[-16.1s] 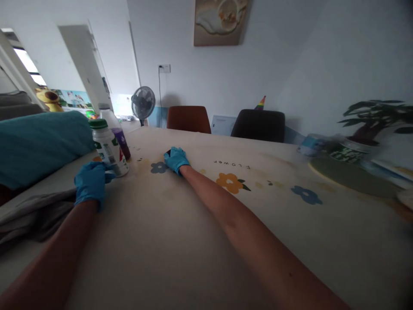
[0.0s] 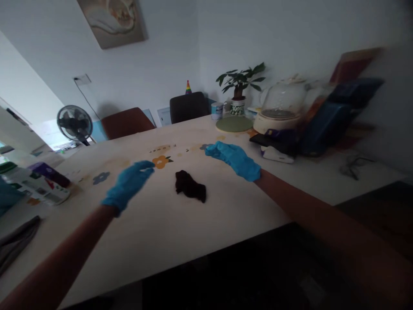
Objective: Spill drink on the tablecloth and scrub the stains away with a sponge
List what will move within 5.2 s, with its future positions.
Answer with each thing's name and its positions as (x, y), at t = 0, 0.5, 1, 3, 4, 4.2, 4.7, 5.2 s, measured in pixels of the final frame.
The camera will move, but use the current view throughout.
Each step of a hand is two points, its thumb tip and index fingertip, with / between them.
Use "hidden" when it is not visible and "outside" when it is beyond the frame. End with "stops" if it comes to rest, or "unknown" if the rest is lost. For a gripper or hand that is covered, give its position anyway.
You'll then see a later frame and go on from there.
dark cleaning sponge: (190, 186) (230, 193) (222, 158) hidden (211, 149) (190, 156) (124, 177) (163, 182)
right hand: (218, 141)/(208, 148) (254, 127)/(240, 137) (274, 115)/(258, 129) (244, 140)/(234, 144) (247, 136)/(238, 144) (247, 136)/(238, 144) (243, 139)/(235, 145) (240, 141)/(232, 148)

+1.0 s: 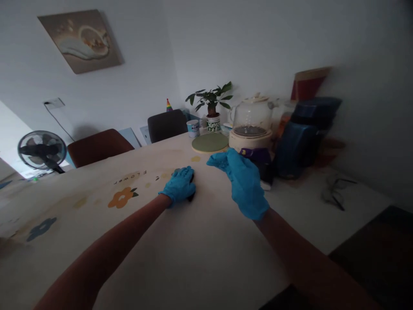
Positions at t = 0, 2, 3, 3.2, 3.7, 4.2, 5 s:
dark cleaning sponge: (191, 188) hidden (182, 175) (158, 186) (71, 224) (116, 230) (170, 237)
right hand: (228, 145)/(218, 158) (206, 170)/(197, 175) (209, 166)/(202, 174) (208, 166)/(202, 174) (205, 169)/(199, 175) (202, 171)/(196, 178) (207, 169)/(201, 178)

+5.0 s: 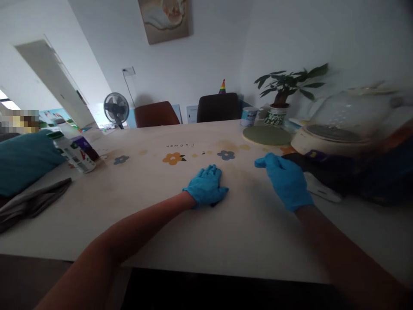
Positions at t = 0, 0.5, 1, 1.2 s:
left hand: (226, 189)/(219, 172) (135, 177)/(132, 168) (128, 174)/(123, 166) (149, 183)/(144, 170)

